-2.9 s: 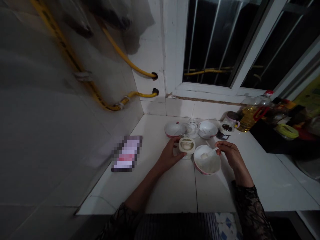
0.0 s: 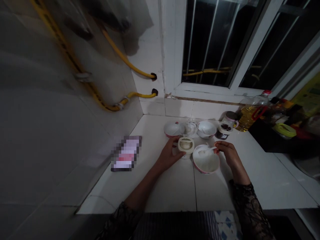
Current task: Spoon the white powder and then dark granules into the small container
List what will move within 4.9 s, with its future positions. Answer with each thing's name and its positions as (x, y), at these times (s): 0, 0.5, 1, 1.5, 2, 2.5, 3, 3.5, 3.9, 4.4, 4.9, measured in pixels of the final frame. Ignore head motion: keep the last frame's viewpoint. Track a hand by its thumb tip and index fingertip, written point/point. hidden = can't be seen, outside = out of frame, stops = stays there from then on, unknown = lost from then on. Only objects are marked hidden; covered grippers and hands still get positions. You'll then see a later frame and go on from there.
small white plastic spoon: (207, 149) (197, 143) (209, 145) (209, 146) (208, 146) (202, 153) (205, 160) (207, 153) (202, 157) (206, 152) (203, 142)
left hand: (184, 152)/(180, 139) (185, 152)/(181, 139) (184, 152)/(180, 139) (175, 142)/(175, 137) (169, 137)/(169, 136) (181, 148)/(177, 137) (182, 150)/(179, 138) (183, 151)/(180, 138) stops
right hand: (215, 145)/(214, 146) (205, 141)/(203, 143) (218, 139)/(216, 141) (216, 140)/(215, 142) (215, 140)/(214, 143) (208, 148)/(205, 152) (208, 152)/(207, 158) (211, 145)/(211, 150) (205, 149)/(205, 153) (213, 145)/(212, 148) (212, 137)/(210, 140)

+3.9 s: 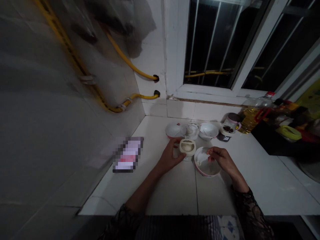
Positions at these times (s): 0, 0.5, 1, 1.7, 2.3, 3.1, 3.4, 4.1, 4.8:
small white plastic spoon: (204, 159) (208, 155) (205, 144) (212, 149) (211, 159) (210, 156) (210, 154) (198, 146) (204, 161)
right hand: (207, 151)/(207, 156) (215, 148)/(214, 150) (214, 139)/(212, 143) (219, 143)/(217, 149) (216, 150)/(214, 156) (216, 148)/(215, 150) (217, 147)/(217, 149) (207, 150)/(198, 150) (207, 152)/(207, 158)

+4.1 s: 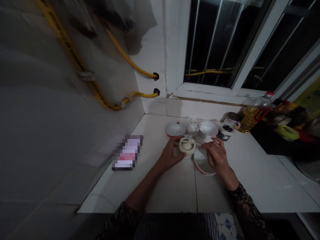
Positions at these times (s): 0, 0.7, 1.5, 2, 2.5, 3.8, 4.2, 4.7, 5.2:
small white plastic spoon: (198, 145) (204, 160) (208, 153) (209, 149) (196, 146) (201, 144) (207, 150) (212, 154) (215, 163)
right hand: (207, 149)/(198, 149) (207, 151)/(207, 157) (213, 146)/(213, 148) (215, 142)/(215, 145) (202, 149)/(193, 149) (212, 143)/(207, 145) (212, 146)/(209, 150) (222, 153)/(214, 156) (225, 157)/(216, 161)

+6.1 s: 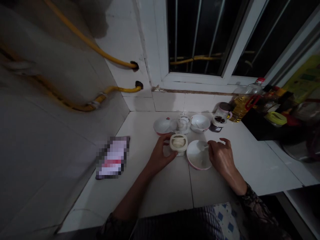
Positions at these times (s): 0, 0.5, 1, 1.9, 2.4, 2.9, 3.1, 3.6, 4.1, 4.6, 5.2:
small white plastic spoon: (205, 147) (196, 154) (203, 158) (204, 142) (190, 139) (198, 155) (198, 154) (201, 150) (197, 153) (202, 146) (188, 143)
right hand: (210, 145)/(206, 145) (206, 153)/(198, 155) (206, 149)/(205, 156) (212, 135)/(211, 139) (200, 138)/(194, 140) (202, 146)/(201, 152) (201, 144)/(200, 148) (205, 140)/(206, 144) (200, 143)/(199, 148) (208, 139)/(208, 142) (195, 143)/(189, 145)

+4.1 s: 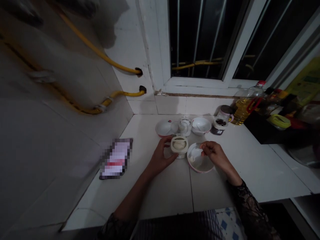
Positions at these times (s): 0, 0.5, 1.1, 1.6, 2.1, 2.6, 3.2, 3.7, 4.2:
small white plastic spoon: (198, 155) (202, 149) (188, 145) (198, 147) (198, 158) (199, 155) (201, 150) (202, 145) (188, 143)
right hand: (201, 146)/(200, 151) (209, 142)/(209, 144) (195, 145)/(189, 147) (202, 144)/(200, 148) (201, 149)/(201, 156) (202, 144)/(204, 147) (207, 142)/(206, 144) (207, 138)/(207, 140) (196, 144)/(190, 147)

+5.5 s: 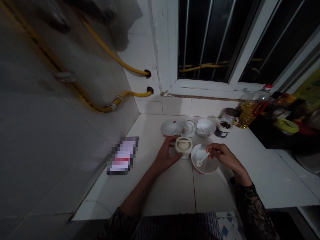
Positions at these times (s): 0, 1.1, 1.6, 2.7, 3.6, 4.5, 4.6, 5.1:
small white plastic spoon: (203, 159) (201, 140) (200, 142) (204, 161) (206, 150) (194, 145) (193, 145) (204, 148)
right hand: (206, 150)/(207, 153) (210, 135)/(208, 138) (212, 140)/(208, 143) (206, 152)/(208, 158) (213, 143)/(213, 145) (202, 146)/(194, 147) (202, 145)/(196, 147) (209, 145)/(206, 148)

